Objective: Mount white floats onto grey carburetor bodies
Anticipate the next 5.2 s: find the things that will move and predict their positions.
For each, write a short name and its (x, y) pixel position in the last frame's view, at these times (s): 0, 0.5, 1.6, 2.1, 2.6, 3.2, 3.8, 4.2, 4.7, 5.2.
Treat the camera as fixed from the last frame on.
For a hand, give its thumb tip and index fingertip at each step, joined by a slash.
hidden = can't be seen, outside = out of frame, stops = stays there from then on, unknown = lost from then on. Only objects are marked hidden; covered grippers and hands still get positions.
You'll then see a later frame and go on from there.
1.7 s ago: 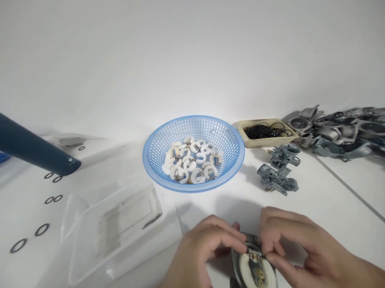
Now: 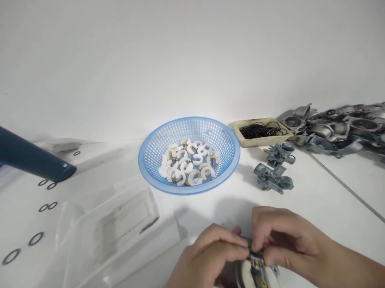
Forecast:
grey carburetor body: (254, 272) (256, 274) (258, 278) (259, 279) (262, 284) (254, 270) (257, 278) (257, 277) (258, 284) (258, 287)
white horseshoe float with brass hinge: (259, 275) (260, 278) (260, 279) (261, 281) (258, 278) (255, 275) (258, 281) (256, 286) outside outside
right hand: (262, 260)/(259, 258) (262, 262)/(257, 259) (275, 269)/(260, 252) outside/(257, 246) outside/(257, 256) outside/(254, 256) outside/(261, 270) outside/(256, 275) outside/(262, 275) outside/(261, 287)

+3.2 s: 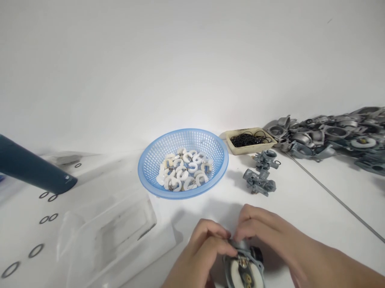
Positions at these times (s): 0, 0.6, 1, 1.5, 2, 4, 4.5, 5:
grey carburetor body: (244, 268) (245, 275) (246, 274) (246, 280) (246, 282) (233, 250) (236, 256) (241, 264)
white horseshoe float with brass hinge: (246, 275) (246, 277) (247, 285) outside outside (232, 249) (237, 258) (244, 271)
left hand: outside/(235, 256) outside/(235, 258) outside/(233, 276) outside/(231, 278) outside/(231, 271) (236, 247)/(229, 222) unknown
right hand: outside/(240, 252) outside/(246, 263) outside/(242, 268) outside/(246, 266) outside/(247, 279) (243, 248)/(239, 238) (248, 258)/(247, 247) (262, 266)/(261, 264)

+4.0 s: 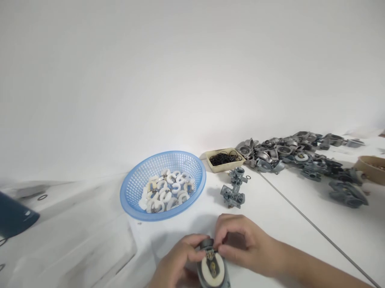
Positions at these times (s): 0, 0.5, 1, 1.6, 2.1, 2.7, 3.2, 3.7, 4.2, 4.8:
grey carburetor body: (213, 269) (215, 272) (218, 276) (218, 286) (216, 279) (218, 286) (208, 277) (207, 269) (205, 263) (202, 263)
white horseshoe float with brass hinge: (213, 268) (216, 275) (221, 284) outside (219, 282) outside (209, 283) (208, 269) (205, 265) (206, 275)
right hand: (217, 257)/(216, 252) (222, 267)/(223, 259) (234, 274)/(232, 271) (228, 270)/(229, 267) (217, 264)/(224, 261) (227, 277)/(232, 278) (228, 251)/(235, 254) (223, 236)/(226, 242) (222, 237)/(223, 239) (210, 287)/(211, 269)

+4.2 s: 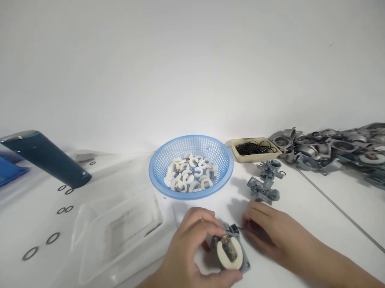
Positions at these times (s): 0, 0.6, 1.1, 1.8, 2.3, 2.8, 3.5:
white horseshoe float with brass hinge: (230, 252) (233, 264) (242, 270) (249, 273) (245, 269) (246, 269) (243, 250)
left hand: (234, 280)/(227, 238) outside/(224, 241) outside/(231, 258) (241, 277)/(236, 265) (240, 281)/(234, 258) (240, 281)/(237, 260) outside/(224, 231)
right hand: (246, 228)/(246, 230) (238, 278)/(239, 260) (251, 273)/(249, 265) (257, 269)/(253, 265) (253, 283)/(250, 253) outside/(246, 252) (252, 268)/(244, 241)

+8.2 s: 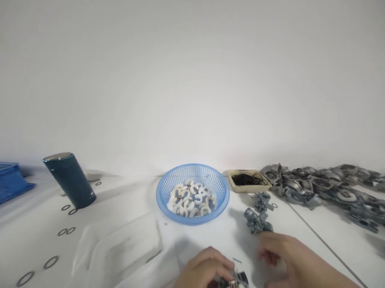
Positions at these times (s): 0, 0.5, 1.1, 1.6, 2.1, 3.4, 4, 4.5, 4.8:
grey carburetor body: (233, 282) outside outside outside outside outside outside outside outside
thin metal hinge pin: (237, 260) (237, 260) (238, 264) (259, 279) outside hidden hidden hidden (236, 261)
right hand: (275, 286)/(264, 267) (257, 263)/(258, 261) (249, 262)/(248, 274) (268, 278)/outside outside outside outside (266, 283)/outside (245, 253)/(240, 270)

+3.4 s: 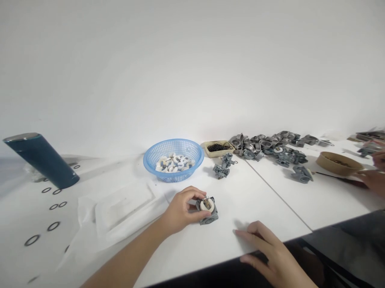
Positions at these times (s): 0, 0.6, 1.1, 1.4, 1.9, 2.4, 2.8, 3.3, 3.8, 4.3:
thin metal hinge pin: hidden hidden hidden (205, 188) (210, 189) (208, 191) (209, 191) (207, 190) (207, 192) (208, 195)
left hand: (211, 215)/(206, 202) (212, 217)/(207, 202) (212, 223)/(207, 203) stops
right hand: (243, 254)/(236, 233) (257, 257)/(250, 257) (221, 193)/(216, 199) (211, 184)/(208, 194) (213, 192)/(212, 191) (211, 193)/(214, 197) (210, 192)/(212, 197) (211, 197)/(207, 193) (213, 197)/(209, 201) (209, 196)/(211, 201)

